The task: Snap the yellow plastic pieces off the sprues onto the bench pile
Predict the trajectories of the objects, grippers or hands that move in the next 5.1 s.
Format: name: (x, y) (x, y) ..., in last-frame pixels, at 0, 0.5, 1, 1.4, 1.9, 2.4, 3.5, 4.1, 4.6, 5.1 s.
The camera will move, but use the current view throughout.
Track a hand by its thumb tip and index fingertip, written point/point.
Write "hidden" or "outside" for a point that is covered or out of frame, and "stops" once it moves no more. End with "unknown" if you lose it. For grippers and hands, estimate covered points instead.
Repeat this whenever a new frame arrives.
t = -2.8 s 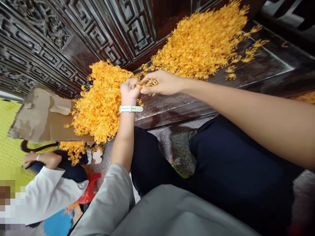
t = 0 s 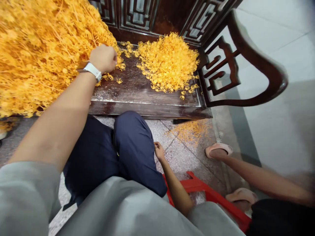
left hand: (117, 64)/(117, 63) (107, 78)/(110, 77) (132, 77)/(134, 76) (80, 41)/(62, 25) (80, 48)/(59, 34) (79, 51)/(59, 35) (64, 32)/(51, 24) (96, 31)/(90, 31) (101, 44)/(81, 11) (108, 50)/(83, 17)

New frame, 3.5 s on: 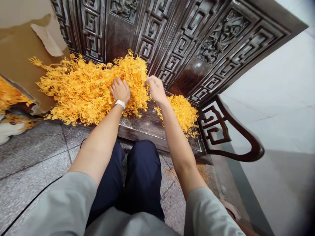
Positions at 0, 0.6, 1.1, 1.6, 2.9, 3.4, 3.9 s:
yellow plastic sprue: hidden (143, 92) (170, 60) (171, 48) (147, 74) stops
left hand: (125, 84)/(119, 78) (143, 87)/(137, 85) (141, 92)/(138, 77) (144, 96)/(138, 79) unknown
right hand: (148, 73)/(146, 84) (145, 108)/(150, 117) (179, 49)/(172, 72) (185, 29)/(177, 57) (147, 86)/(149, 79) (133, 114)/(131, 107) (144, 96)/(144, 87)

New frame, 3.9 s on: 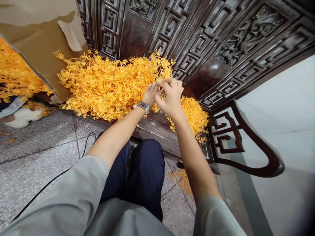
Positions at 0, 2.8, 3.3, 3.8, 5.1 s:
yellow plastic sprue: (160, 72) (230, 118) (184, 123) (178, 134) (177, 127)
left hand: (159, 92)/(164, 85) (214, 111)/(208, 120) (176, 122)/(171, 122) (176, 133)/(178, 128) (181, 129)/(175, 130)
right hand: (155, 94)/(155, 85) (277, 117)/(253, 125) (215, 138)/(214, 138) (188, 136)/(185, 130) (198, 122)/(190, 128)

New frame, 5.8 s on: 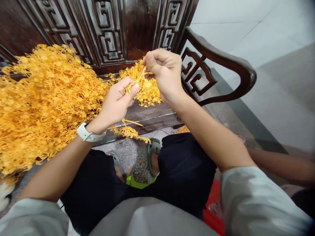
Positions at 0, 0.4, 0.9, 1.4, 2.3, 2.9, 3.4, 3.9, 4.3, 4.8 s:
yellow plastic sprue: (128, 105) (129, 130) (129, 118) (134, 129) (134, 122) (129, 116) (118, 105) (119, 105) (131, 111) (125, 104)
left hand: (142, 91)/(138, 101) (147, 114)/(142, 119) (133, 95)/(129, 95) (143, 113)/(137, 103) (139, 101)/(134, 107) (137, 99)/(132, 104) (104, 79)/(100, 92) (117, 81)/(118, 87) (131, 83)/(132, 89) (122, 93)/(117, 97)
right hand: (149, 46)/(146, 60) (167, 61)/(169, 59) (130, 96)/(134, 97) (159, 72)/(161, 70) (152, 81)/(153, 80) (129, 109)/(138, 110) (143, 127)/(152, 124) (151, 88)/(152, 87) (126, 106)/(135, 105) (130, 108)/(130, 113)

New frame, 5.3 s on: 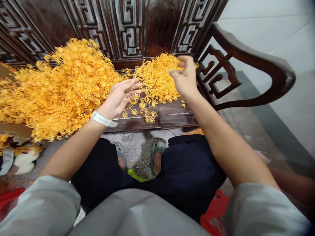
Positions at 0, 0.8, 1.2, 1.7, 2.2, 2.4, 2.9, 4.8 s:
yellow plastic sprue: (140, 97) (139, 105) (125, 86) (123, 85) (144, 87) (135, 108) (133, 105) (133, 110)
left hand: (136, 79)/(137, 81) (148, 90)/(138, 97) (125, 62)/(121, 80) (124, 69)/(125, 70) (143, 77)/(139, 86) (144, 81)/(135, 89) (147, 93)/(143, 92) (146, 95)/(142, 104)
right hand: (166, 63)/(166, 64) (142, 106)/(146, 112) (146, 161)/(151, 166) (143, 81)/(145, 80) (134, 77)/(141, 83) (165, 51)/(173, 60) (156, 70)/(158, 78) (168, 57)/(166, 70)

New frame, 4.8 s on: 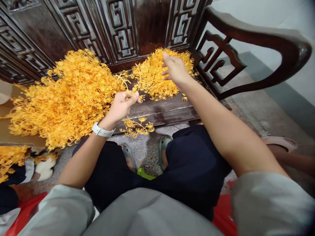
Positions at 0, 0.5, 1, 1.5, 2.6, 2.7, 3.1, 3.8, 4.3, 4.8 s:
yellow plastic sprue: (132, 110) (137, 111) (133, 107) (133, 107) (135, 110) (134, 111) (137, 112) (125, 107) (72, 121) (92, 115)
left hand: (142, 94)/(139, 103) (148, 98)/(142, 108) (138, 89)/(137, 100) (143, 88)/(137, 99) (146, 96)/(144, 105) (144, 94)/(141, 104) (152, 101)/(145, 108) (129, 84)/(130, 98) (71, 75)/(81, 82) (86, 80)/(93, 87)
right hand: (160, 53)/(161, 66) (174, 48)/(176, 54) (136, 73)/(143, 81) (142, 51)/(148, 61) (166, 75)/(173, 65) (158, 78)/(164, 68) (135, 95)/(145, 89) (169, 67)/(175, 64) (126, 121)/(123, 119) (134, 104)/(135, 104)

